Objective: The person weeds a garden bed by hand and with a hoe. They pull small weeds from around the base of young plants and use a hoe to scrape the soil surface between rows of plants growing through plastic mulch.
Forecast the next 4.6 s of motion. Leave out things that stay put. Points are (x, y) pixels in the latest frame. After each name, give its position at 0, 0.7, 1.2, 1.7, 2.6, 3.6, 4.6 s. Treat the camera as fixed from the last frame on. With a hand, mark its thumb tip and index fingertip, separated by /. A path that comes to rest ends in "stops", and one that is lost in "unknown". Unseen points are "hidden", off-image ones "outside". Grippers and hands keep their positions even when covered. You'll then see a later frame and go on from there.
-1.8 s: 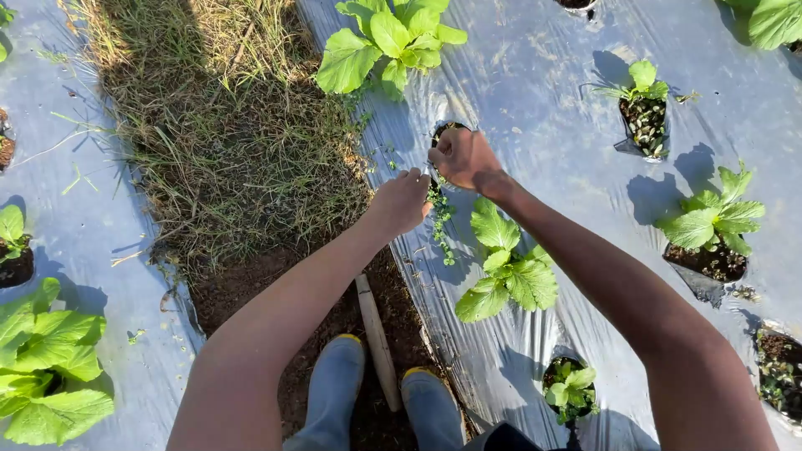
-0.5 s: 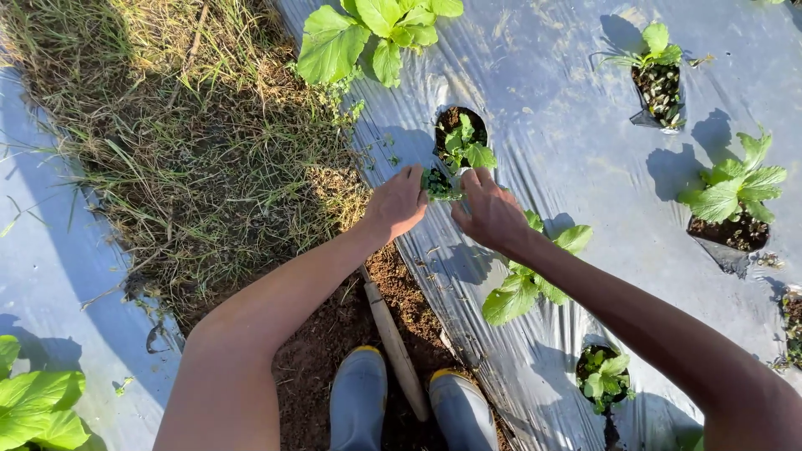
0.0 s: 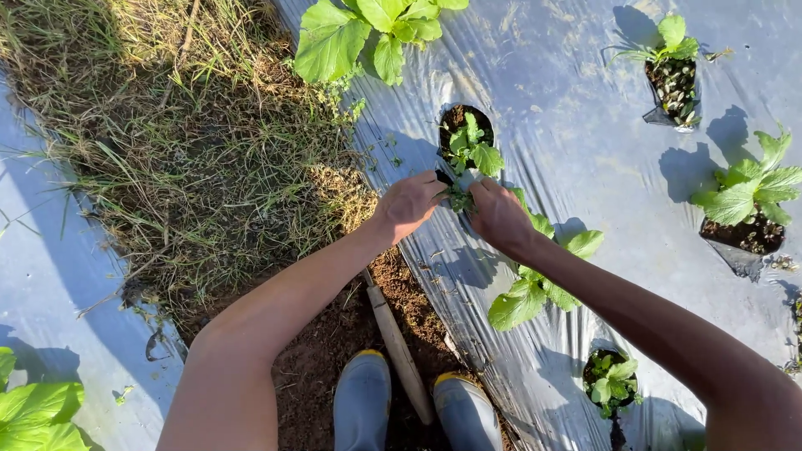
bunch of small-leaved weeds: (457, 197) (450, 205) (456, 191) (460, 187) (447, 182) (406, 266) (394, 258)
left hand: (442, 200)/(437, 180) (443, 200)/(441, 197) (438, 199)/(436, 193) (437, 195)/(436, 189) (447, 185)/(441, 179) (367, 259)/(369, 255) (449, 163)/(436, 146)
right hand: (475, 216)/(469, 195) (453, 220)/(456, 218) (464, 202)/(457, 178) (459, 194)/(464, 190) (435, 183)/(440, 165) (411, 296)/(404, 253) (481, 160)/(479, 139)

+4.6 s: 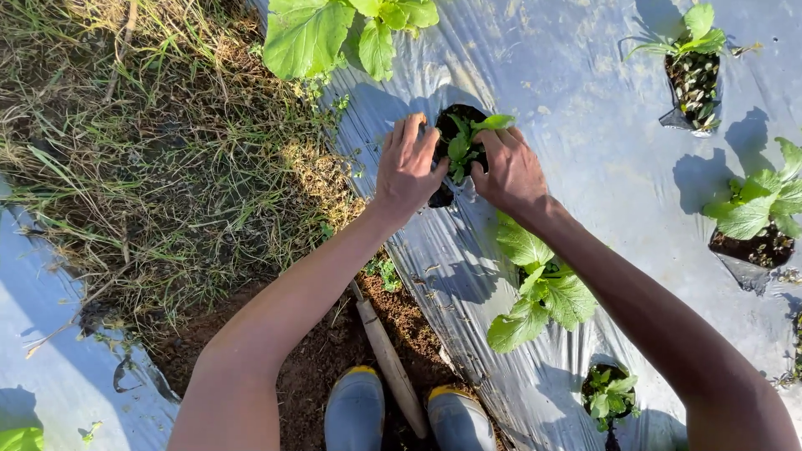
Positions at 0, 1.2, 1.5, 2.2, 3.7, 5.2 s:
left hand: (443, 169)/(428, 148) (449, 169)/(435, 173) (450, 173)/(432, 182) (439, 205)/(439, 198) (427, 192)/(418, 191) (465, 155)/(453, 146)
right hand: (479, 164)/(477, 141) (481, 150)/(481, 147) (462, 218)/(461, 213) (498, 156)/(488, 154) (441, 223)/(437, 230) (477, 121)/(475, 124)

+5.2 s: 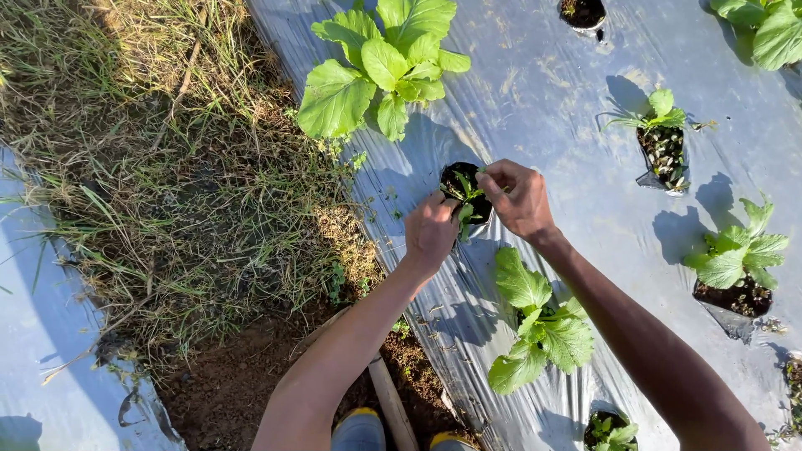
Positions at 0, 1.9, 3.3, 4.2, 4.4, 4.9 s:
left hand: (470, 207)/(459, 199) (454, 342)/(463, 333) (536, 342)/(549, 321) (533, 351)/(537, 334) (537, 363)/(537, 348) outside
right hand: (481, 178)/(480, 181) (501, 429)/(495, 412) (555, 324)/(541, 308) (543, 316)/(558, 315) (541, 313)/(554, 306) (544, 322)/(551, 293)

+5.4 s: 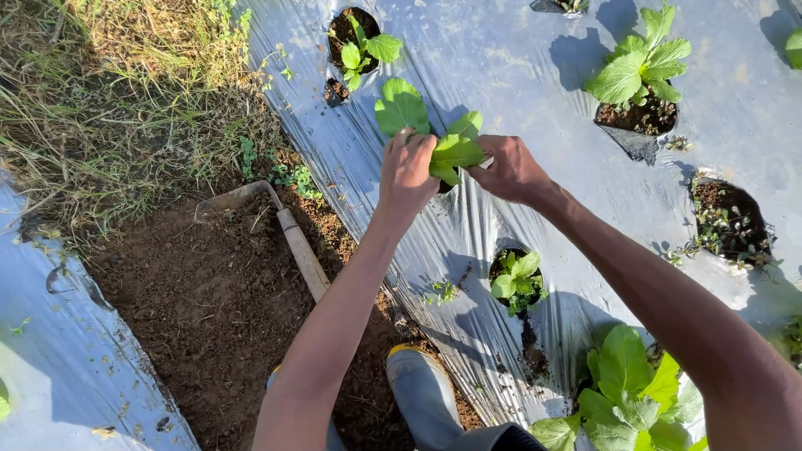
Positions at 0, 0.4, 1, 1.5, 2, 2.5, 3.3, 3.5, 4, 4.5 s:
thin green weed sprig: (444, 291) (444, 291) (444, 291) (444, 291) (444, 291) (444, 291) (444, 291) (428, 301) (363, 338) (363, 338)
left hand: (427, 182)/(428, 148) (423, 176)/(415, 145) (429, 159)/(403, 138) (427, 153)/(399, 145) (427, 156)/(400, 147) (423, 158)/(402, 148) (426, 177)/(415, 168) (424, 176)/(415, 164) (425, 178)/(409, 152) (396, 215)/(395, 193)
right hand: (466, 165)/(465, 164) (449, 162)/(459, 158) (455, 160)/(453, 157) (439, 156)/(443, 152) (436, 156)/(441, 153) (455, 164)/(453, 167) (447, 293)/(437, 267) (447, 316)/(431, 292) (454, 228)/(447, 221) (426, 198)/(417, 191)

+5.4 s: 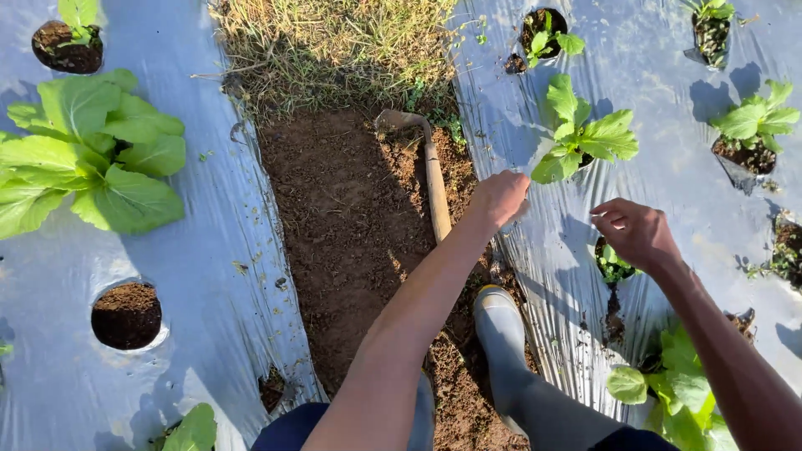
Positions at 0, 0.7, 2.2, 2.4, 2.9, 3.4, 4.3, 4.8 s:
small green weed tuft: (613, 272) (613, 272) (622, 271) (609, 270) (632, 269) (626, 297) (606, 315) (606, 315)
left hand: (518, 197)/(516, 202) (599, 281)/(588, 278) (587, 265)/(594, 262) (584, 264)/(591, 262) (612, 267)/(602, 260) (587, 299)/(571, 288) (588, 269)/(589, 256) (624, 252)/(620, 235)
right hand: (594, 221)/(591, 214) (633, 284)/(629, 280) (612, 276)/(611, 257) (606, 273)/(602, 260) (618, 264)/(613, 259) (613, 295)/(597, 287) (616, 284)/(612, 278) (633, 269)/(636, 251)

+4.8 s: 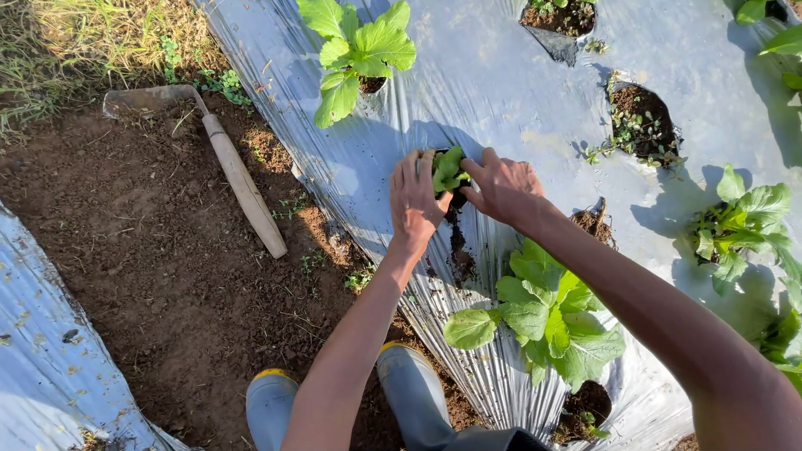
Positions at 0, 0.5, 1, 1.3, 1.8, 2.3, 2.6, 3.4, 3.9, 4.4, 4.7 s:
tiny weed sprig with soil: hidden hidden (436, 167) (436, 169) (433, 168) (434, 165) (387, 274) hidden hidden hidden hidden
left hand: (448, 178)/(434, 161) (445, 182)/(438, 181) (444, 195)/(440, 190) (448, 200)/(438, 190) (454, 208)/(438, 191) (431, 205)/(422, 192) (323, 187)/(329, 174) (428, 165)/(430, 162) (429, 160)/(427, 160) (408, 170)/(410, 173) (421, 215)/(419, 209)
right hand: (469, 193)/(468, 171) (469, 175)/(473, 180) (444, 168)/(443, 163) (444, 171)/(445, 172) (435, 177)/(429, 165) (428, 172)/(426, 167) (399, 261)/(394, 263) (456, 201)/(447, 191) (450, 201)/(445, 191) (457, 202)/(439, 181) (451, 192)/(438, 178)

